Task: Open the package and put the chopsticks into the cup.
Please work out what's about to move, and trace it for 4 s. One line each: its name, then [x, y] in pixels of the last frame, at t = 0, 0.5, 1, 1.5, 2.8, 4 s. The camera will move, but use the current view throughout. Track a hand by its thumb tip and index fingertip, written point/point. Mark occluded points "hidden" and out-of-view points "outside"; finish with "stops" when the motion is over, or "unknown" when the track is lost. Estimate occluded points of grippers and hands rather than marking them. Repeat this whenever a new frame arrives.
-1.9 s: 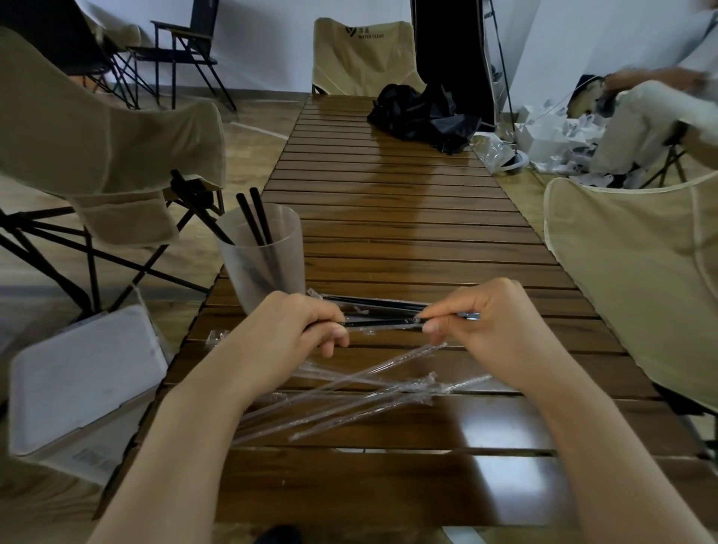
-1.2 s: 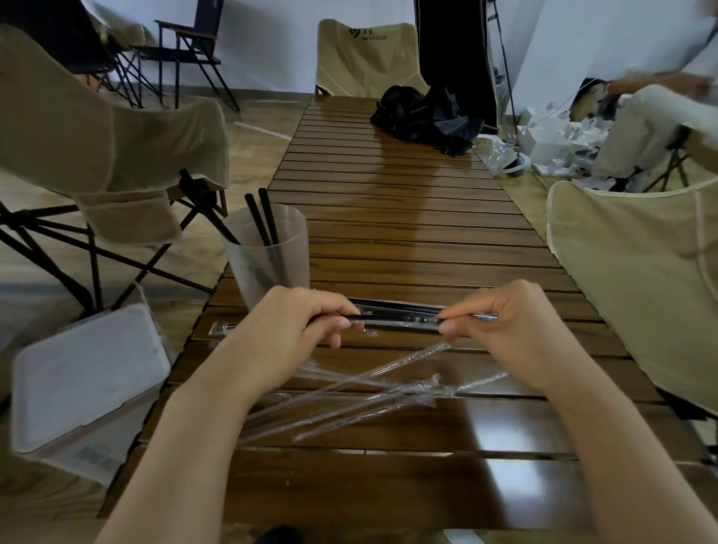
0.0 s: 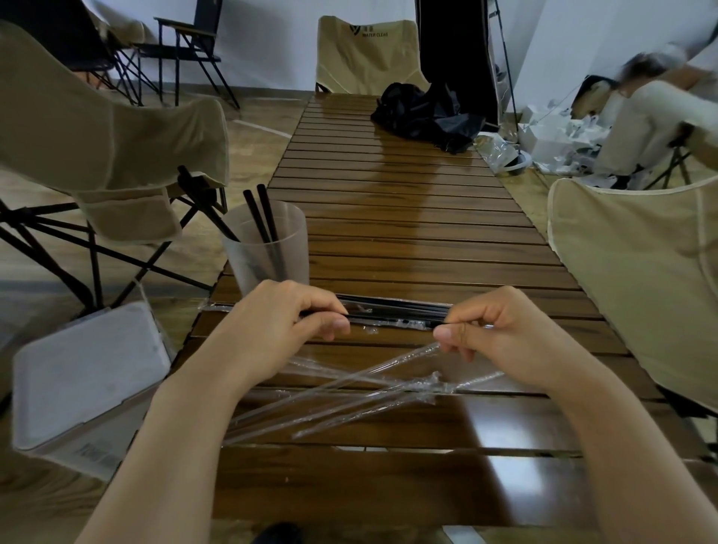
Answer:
black chopstick: [381, 320] [390, 335] [381, 343] [374, 331] [398, 326] [523, 318]
clear plastic wrapper: [342, 317] [339, 334] [324, 342] [317, 329] [262, 321] [270, 346]
left hand: [352, 315]/[357, 325] [348, 326]/[349, 348] [310, 343]/[313, 356] [399, 343]/[412, 320] [369, 319]/[367, 317] [378, 326]/[377, 327]
right hand: [432, 325]/[448, 356] [461, 341]/[472, 368] [455, 341]/[485, 370] [444, 340]/[464, 370] [409, 332]/[399, 322] [466, 307]/[457, 305]

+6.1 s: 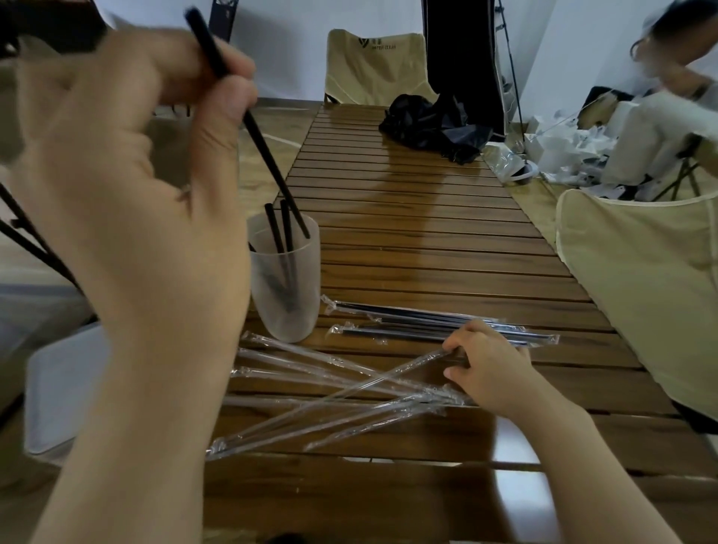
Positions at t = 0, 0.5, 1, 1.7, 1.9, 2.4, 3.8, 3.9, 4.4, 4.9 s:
black chopstick: [426, 337] [426, 337] [431, 332] [412, 323] [402, 318] [389, 316] [382, 321] [383, 324] [380, 322] [381, 330]
clear plastic wrapper: [421, 337] [421, 337] [429, 332] [409, 323] [396, 318] [378, 315] [360, 321] [361, 323] [356, 322] [352, 329]
right hand: [444, 364]/[438, 341] [444, 364]/[434, 340] [445, 359]/[439, 347] [427, 321]/[418, 316] [432, 318]/[421, 314] [451, 318]/[438, 321] [444, 324]/[434, 324] [440, 325]/[431, 324] [440, 323]/[430, 318] [421, 341]/[411, 313]

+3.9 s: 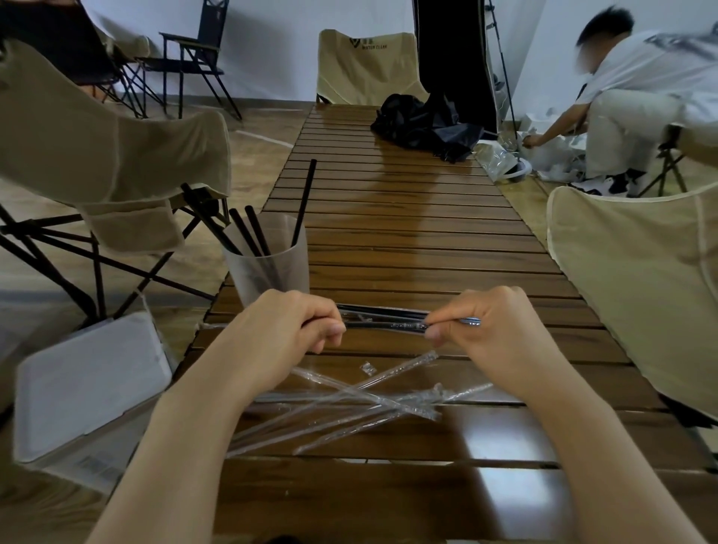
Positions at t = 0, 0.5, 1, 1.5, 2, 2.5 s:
black chopstick: [370, 324] [368, 322] [368, 330] [368, 328] [389, 332] [419, 334]
clear plastic wrapper: [348, 324] [343, 323] [340, 330] [324, 329] [289, 337] [280, 336]
left hand: [346, 316]/[342, 345] [342, 314]/[338, 344] [340, 328]/[340, 352] [353, 345]/[359, 335] [359, 326]/[362, 339] [359, 329]/[362, 341]
right hand: [427, 325]/[418, 323] [427, 322]/[417, 318] [409, 341]/[399, 314] [435, 332]/[432, 332] [412, 340]/[402, 329] [397, 338]/[387, 329]

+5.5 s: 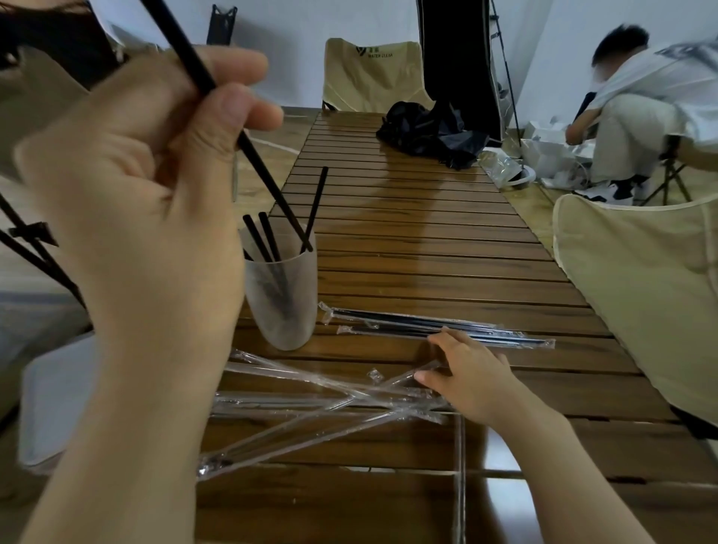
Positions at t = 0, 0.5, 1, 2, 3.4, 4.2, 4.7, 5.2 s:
black chopstick: hidden [295, 193] [297, 207] [300, 235] stops
black chopstick: [426, 338] [426, 338] [432, 346] [443, 362] [391, 339] [366, 343] [365, 348] [358, 350]
clear plastic wrapper: [426, 338] [426, 338] [432, 346] [443, 362] [386, 339] [360, 343] [359, 348] [352, 350]
empty clear plastic wrapper: [460, 471] [460, 471] [460, 471] [453, 421] [393, 469] stops
right hand: [416, 367]/[425, 326] [424, 361]/[418, 339] [436, 366]/[420, 347] [464, 369]/[440, 371] [431, 345]/[421, 345] [413, 349]/[405, 351] [427, 359]/[418, 362] [409, 351]/[402, 352]

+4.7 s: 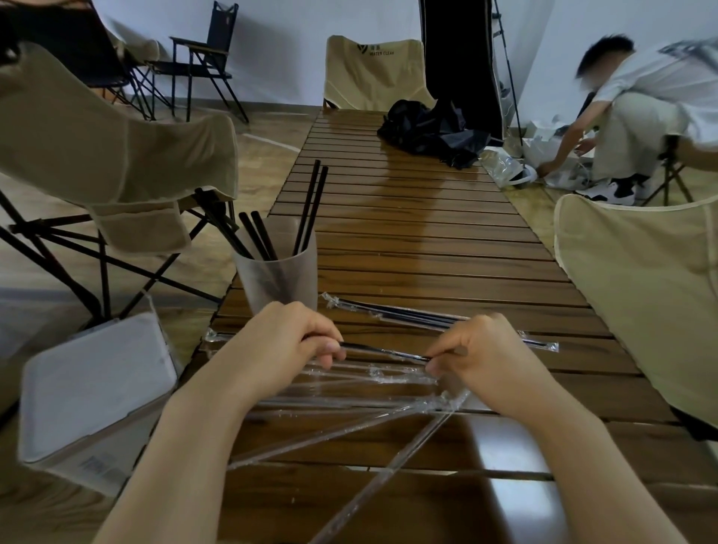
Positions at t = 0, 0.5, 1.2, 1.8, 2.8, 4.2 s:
right hand: [427, 358]/[417, 362] [409, 350]/[401, 351] [427, 349]/[422, 349] [420, 353]/[408, 363] [398, 359]/[395, 342] [418, 343]/[421, 363]

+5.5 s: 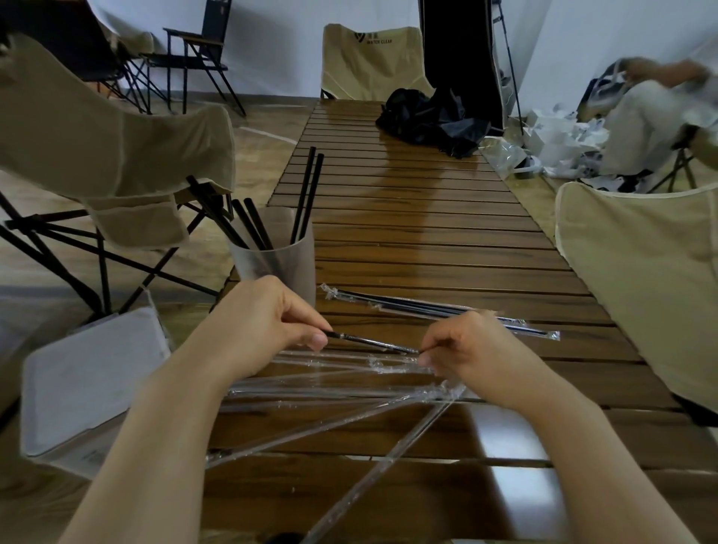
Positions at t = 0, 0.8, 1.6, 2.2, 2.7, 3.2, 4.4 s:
black chopstick: [350, 338] [400, 342] [381, 340] [367, 332] [367, 307] [367, 283] [380, 248]
clear plastic wrapper: [346, 337] [406, 342] [386, 340] [367, 332] [367, 307] [356, 277] [342, 214]
left hand: [331, 339]/[341, 333] [407, 341]/[411, 342] [378, 342]/[377, 352] [323, 335]/[325, 339] [306, 265]/[295, 252] [328, 252]/[326, 251] [330, 184]/[341, 176]
right hand: [413, 355]/[416, 365] [413, 341]/[413, 349] [421, 345]/[432, 356] [463, 341]/[473, 351] [469, 339]/[473, 349] [462, 342]/[459, 338] [458, 336]/[454, 329]

